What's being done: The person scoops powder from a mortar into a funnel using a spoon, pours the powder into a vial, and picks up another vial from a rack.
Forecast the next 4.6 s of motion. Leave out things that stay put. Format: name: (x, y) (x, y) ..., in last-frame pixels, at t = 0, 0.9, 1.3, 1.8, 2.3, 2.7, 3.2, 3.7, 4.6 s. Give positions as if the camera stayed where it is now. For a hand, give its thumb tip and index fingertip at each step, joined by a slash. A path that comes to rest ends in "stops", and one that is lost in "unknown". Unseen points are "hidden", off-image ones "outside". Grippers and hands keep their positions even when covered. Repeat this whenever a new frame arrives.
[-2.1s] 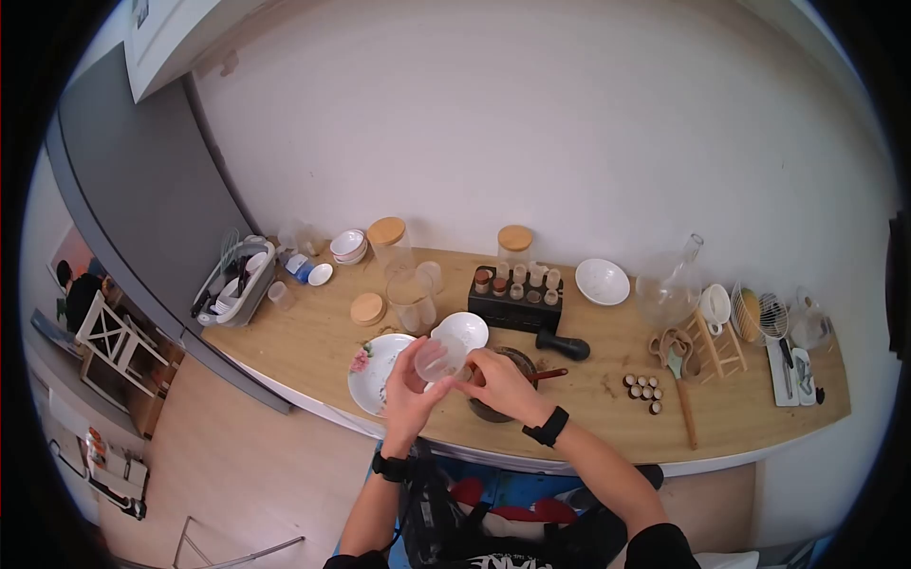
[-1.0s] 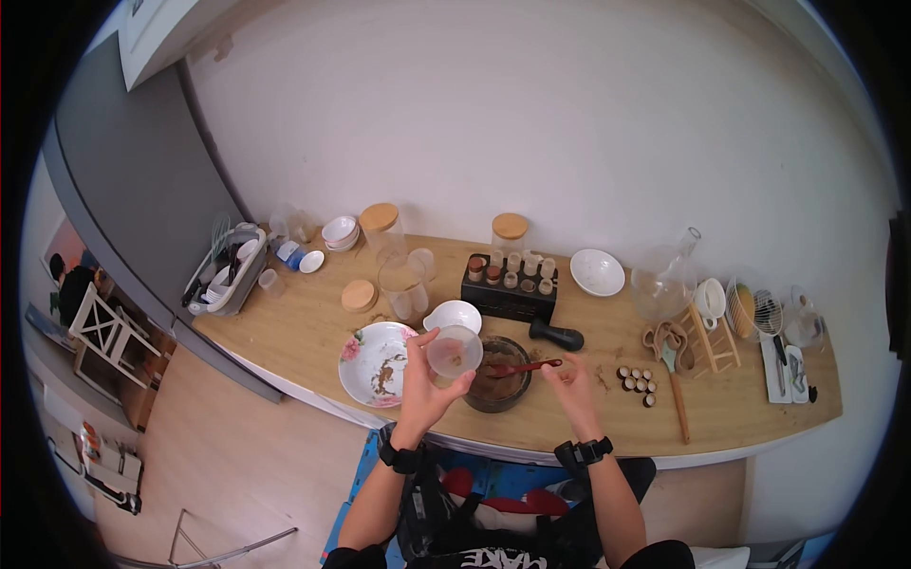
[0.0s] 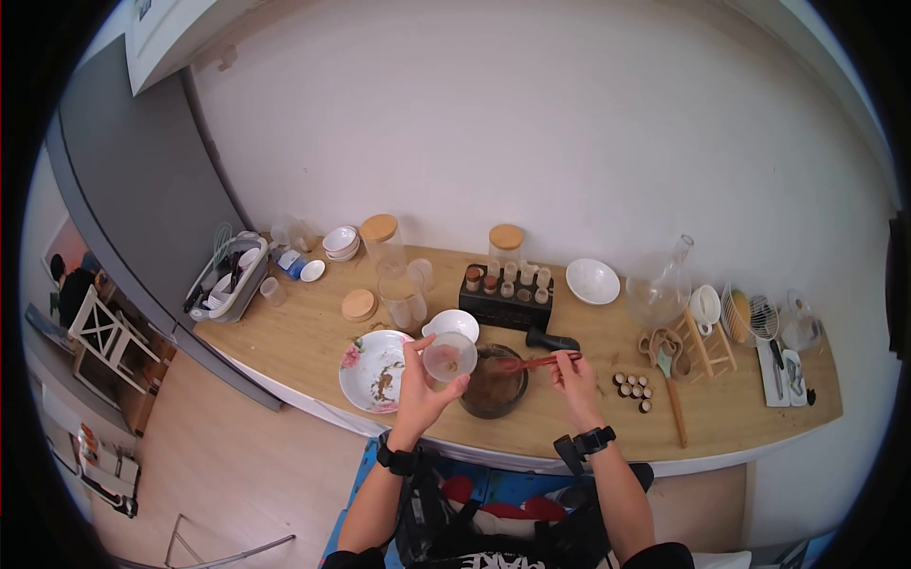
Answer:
red spoon: (535, 363) (499, 345) (530, 352) (505, 374) (529, 373) (538, 366) (534, 319) (498, 345) (507, 380)
right hand: (561, 353)/(553, 356) (520, 351)/(515, 341) (547, 353)/(546, 347) (504, 380)/(499, 369) (536, 367)/(536, 367) (554, 354)/(548, 359) (568, 304)/(558, 308) (518, 351)/(511, 340) (509, 374)/(510, 371)

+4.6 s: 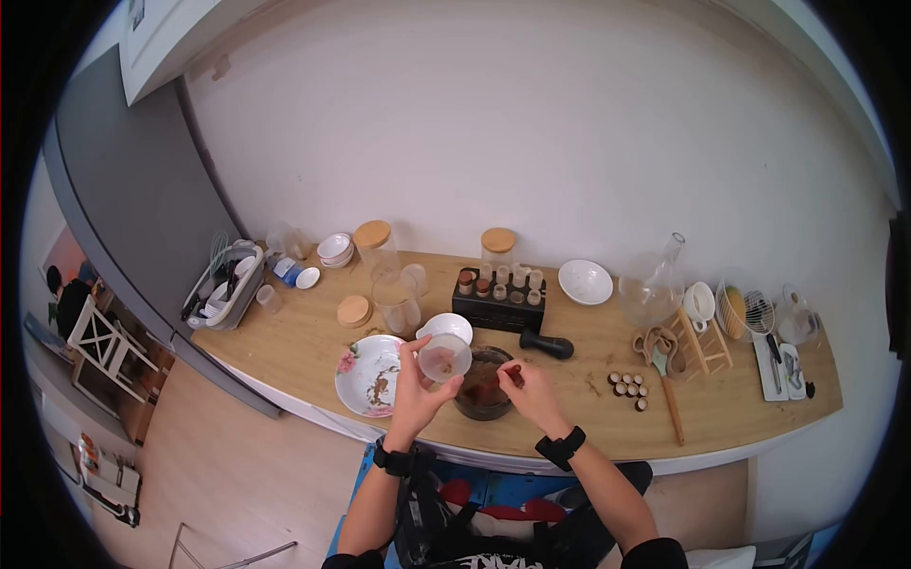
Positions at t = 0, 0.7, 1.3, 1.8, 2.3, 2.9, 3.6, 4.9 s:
red spoon: (500, 381) (515, 362) (523, 365) (523, 318) (492, 335) (505, 356) (520, 371) (494, 332)
right hand: (502, 375)/(503, 373) (523, 356)/(525, 354) (542, 352)/(539, 356) (557, 300)/(548, 305) (513, 336)/(506, 329) (505, 357)/(501, 351) (532, 358)/(526, 363) (526, 322)/(515, 320)

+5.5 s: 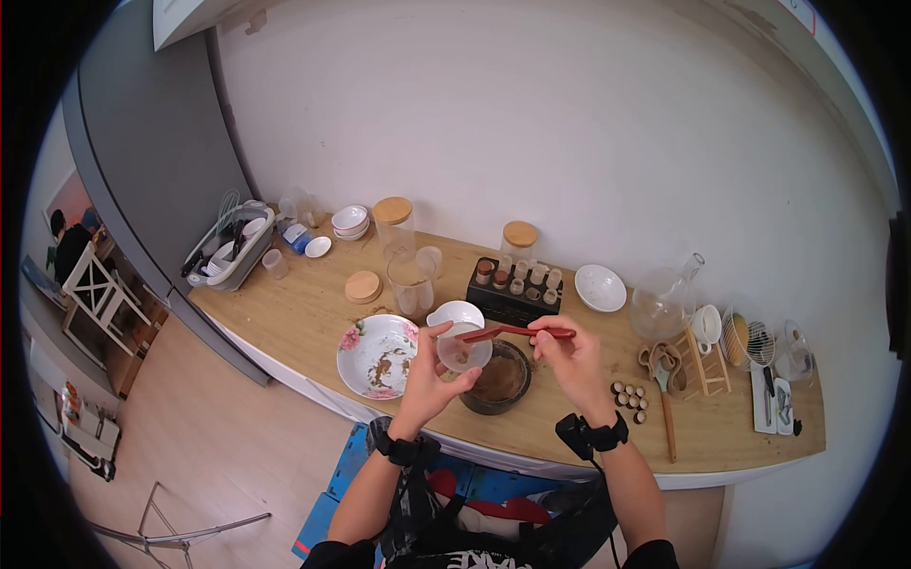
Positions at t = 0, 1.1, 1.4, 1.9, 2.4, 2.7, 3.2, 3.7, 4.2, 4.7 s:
red spoon: (514, 330) (531, 368) (530, 373) (548, 355) (538, 322) (525, 329) (517, 330) (538, 344) (529, 370) (531, 372)
right hand: (539, 334)/(531, 327) (540, 369)/(542, 363) (542, 366)/(538, 369) (575, 345)/(565, 350) (579, 311)/(563, 314) (556, 323)/(545, 320) (545, 333)/(537, 326) (554, 342)/(551, 339) (541, 362)/(538, 365) (553, 362)/(543, 368)

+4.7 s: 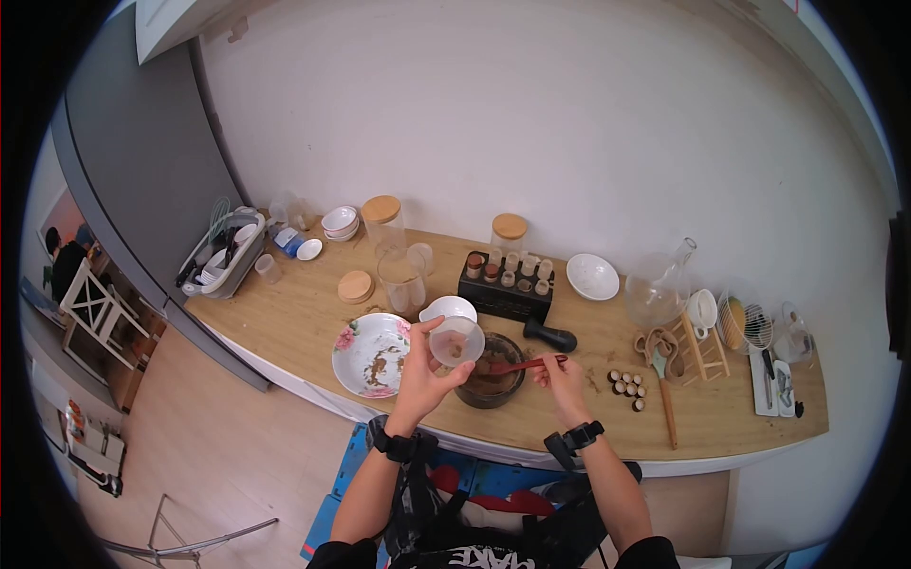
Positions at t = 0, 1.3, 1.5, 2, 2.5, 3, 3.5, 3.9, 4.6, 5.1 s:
translucent plastic funnel: (455, 341) (456, 342) (457, 342) (457, 342) (456, 342) (456, 341) (449, 340) (433, 334) (386, 365) (388, 366)
red spoon: (525, 364) (510, 336) (506, 337) (540, 323) (501, 366) (510, 377) stops
clear glass vial: hidden hidden hidden hidden hidden hidden (466, 370) (464, 362) (475, 355) (468, 319)
left hand: (471, 365)/(441, 319) (474, 365)/(442, 320) (473, 365)/(443, 320) (472, 364)/(442, 320) (471, 366)/(442, 320) (471, 365)/(444, 319) (469, 363)/(433, 319) (448, 346)/(419, 319) (399, 356)/(367, 353) (412, 385)/(395, 375)
right hand: (547, 353)/(538, 359) (533, 337)/(525, 330) (530, 342)/(522, 335) (565, 323)/(557, 322) (510, 360)/(511, 358) (526, 392)/(525, 377) (450, 374)/(460, 355) (455, 374)/(468, 359) (465, 359)/(482, 354) (464, 327)/(474, 311)

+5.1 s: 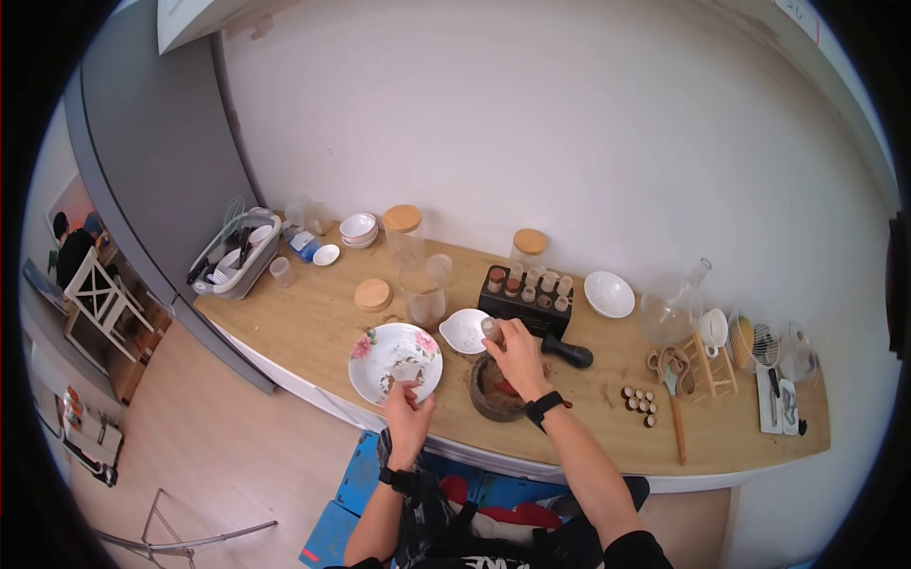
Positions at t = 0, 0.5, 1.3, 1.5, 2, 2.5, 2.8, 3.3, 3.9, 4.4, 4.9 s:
clear glass vial: (492, 333) (502, 333) (500, 343) (493, 351) (458, 345) (399, 258) (414, 258) (426, 268) (427, 269) (435, 268) (425, 281)
left hand: (432, 397)/(416, 386) (450, 408)/(444, 402) (462, 381)/(462, 371) (474, 364)/(494, 355) (439, 349)/(458, 344) (396, 248)/(375, 242) (412, 249)/(386, 233) (425, 257)/(411, 246) (430, 258)/(419, 244) (437, 257)/(426, 247) (403, 274)/(398, 272)
right hand: (488, 341)/(498, 325) (493, 338)/(507, 330) (491, 353)/(505, 345) (488, 367)/(503, 351) (609, 384)/(606, 381) (589, 401)/(586, 401) (588, 401)/(586, 401) (587, 403)/(586, 402) (588, 403)/(587, 402) (587, 403)/(587, 402) (605, 362)/(605, 355)

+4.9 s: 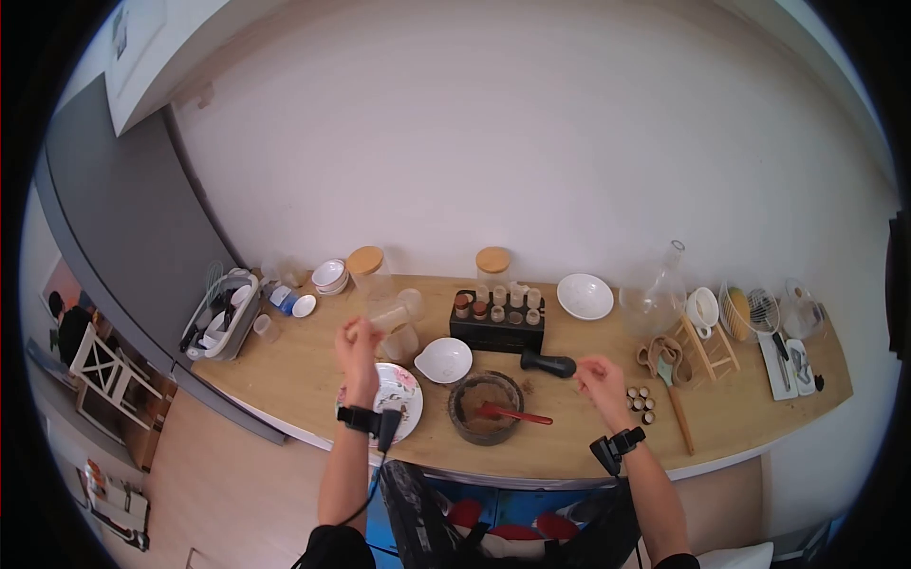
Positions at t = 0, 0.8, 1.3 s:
clear glass vial: (386, 321) (516, 296) (512, 300)
left hand: (362, 319)/(359, 317) (428, 410)/(431, 416) (446, 435)/(446, 439)
right hand: (581, 371)/(580, 364) (517, 295)/(521, 284) (515, 308)/(518, 296)

